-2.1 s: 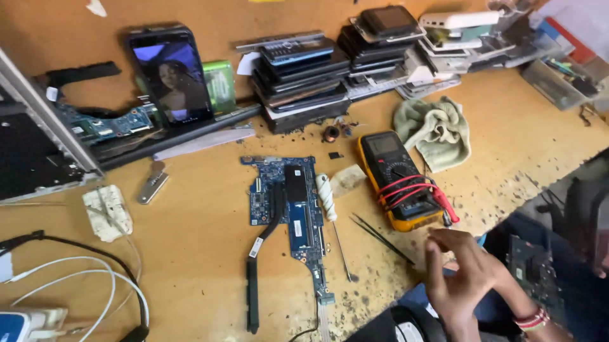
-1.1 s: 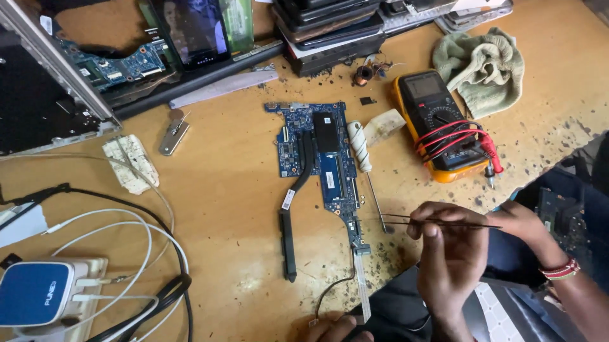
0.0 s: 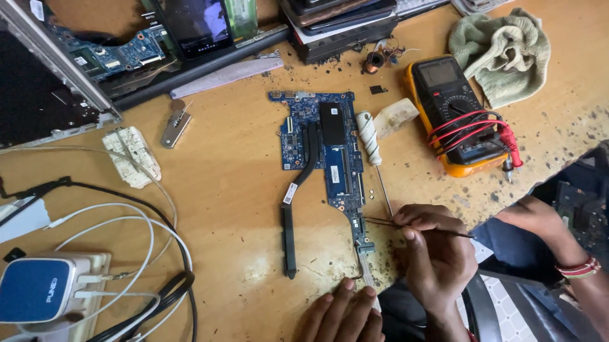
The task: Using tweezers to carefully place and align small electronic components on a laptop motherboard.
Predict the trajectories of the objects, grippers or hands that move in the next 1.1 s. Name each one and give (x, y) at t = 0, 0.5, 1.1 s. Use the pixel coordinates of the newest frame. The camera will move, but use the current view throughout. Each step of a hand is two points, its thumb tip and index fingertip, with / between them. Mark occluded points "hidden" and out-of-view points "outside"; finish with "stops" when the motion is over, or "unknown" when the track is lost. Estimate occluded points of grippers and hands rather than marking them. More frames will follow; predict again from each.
black tweezers: (419, 228) (422, 230) (411, 195)
left hand: (386, 340)/(377, 316) (381, 324)/(381, 315) (386, 340)/(382, 310)
right hand: (410, 228)/(416, 229) (414, 232)/(420, 231) (401, 189)/(399, 196)

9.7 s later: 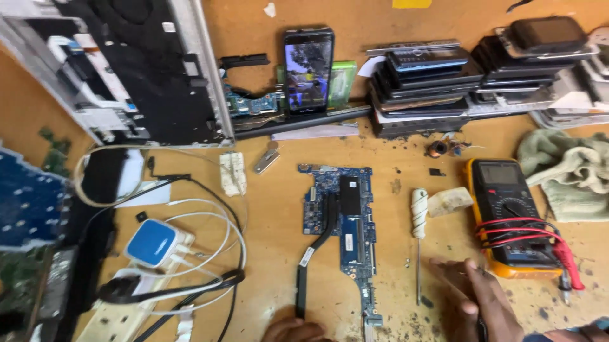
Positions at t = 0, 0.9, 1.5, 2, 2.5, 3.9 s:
black tweezers: (479, 309) (462, 292) (447, 290) (447, 292) (449, 301) (451, 294)
right hand: (469, 309)/(471, 258) (436, 273)/(447, 267) (427, 279)/(430, 273) (427, 280)/(434, 274) (432, 287)/(437, 287) (434, 280)/(440, 286)

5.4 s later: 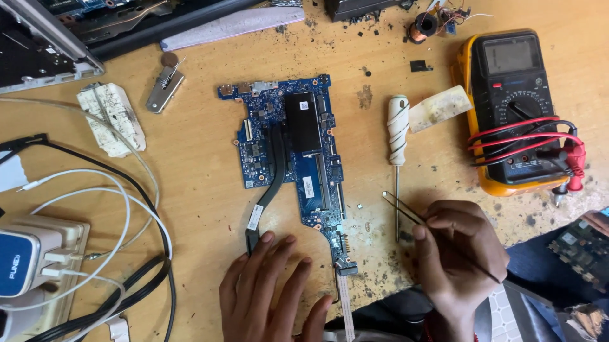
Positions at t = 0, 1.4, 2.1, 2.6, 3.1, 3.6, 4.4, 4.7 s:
black tweezers: (442, 237) (401, 252) (401, 253) (402, 252) (401, 251) (413, 253) (406, 253) (406, 252)
tiny silver electronic component: (385, 194) (356, 201) stops
right hand: (421, 225)/(430, 225) (383, 234)/(390, 239) (381, 239)/(390, 241) (381, 236)/(394, 245) (382, 235)/(392, 246) (393, 236)/(403, 245) (386, 235)/(397, 243) (387, 234)/(398, 243)

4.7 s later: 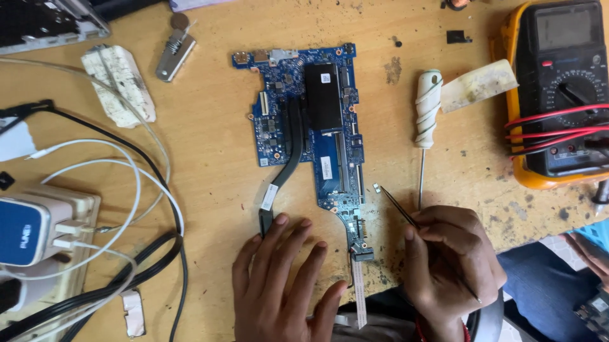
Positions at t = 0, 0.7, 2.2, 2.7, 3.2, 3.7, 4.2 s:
black tweezers: (430, 243) (429, 250) (436, 251) (433, 254) (429, 262) (425, 264) (424, 265)
left hand: (344, 281)/(326, 250) (339, 287)/(322, 255) (301, 297)/(321, 257) (328, 273)/(322, 253) (338, 275)/(323, 254) stops
right hand: (410, 223)/(421, 233) (408, 225)/(418, 236) (414, 233)/(427, 236) (406, 252)/(420, 245) (396, 255)/(402, 252) (392, 259)/(397, 256) (393, 262)/(396, 257)

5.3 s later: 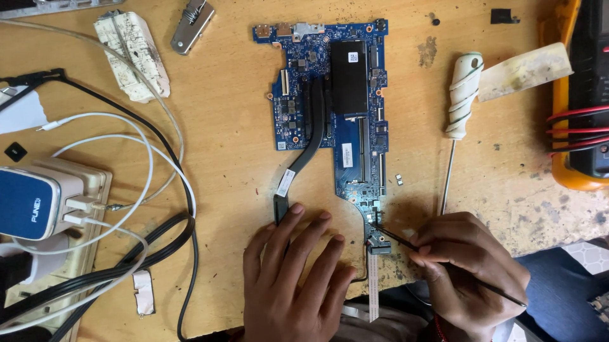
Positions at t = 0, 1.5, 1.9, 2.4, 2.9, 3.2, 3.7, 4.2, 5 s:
black tweezers: (450, 266) (445, 265) (445, 266) (445, 266) (445, 266) (445, 266) (445, 266) (434, 294) (474, 269)
left hand: (352, 262)/(342, 244) (353, 261)/(341, 244) (355, 262)/(341, 243) (355, 262)/(341, 243) (355, 262)/(341, 242) (354, 263)/(340, 243) (355, 263)/(341, 242) (362, 276)/(352, 256) (359, 276)/(348, 254)
right hand: (415, 257)/(419, 253) (411, 254)/(415, 250) (410, 254)/(416, 249) (412, 255)/(417, 249) (410, 253)/(416, 250) (411, 255)/(415, 250) (408, 255)/(413, 249) (416, 295)/(407, 292) (434, 255)/(442, 246)

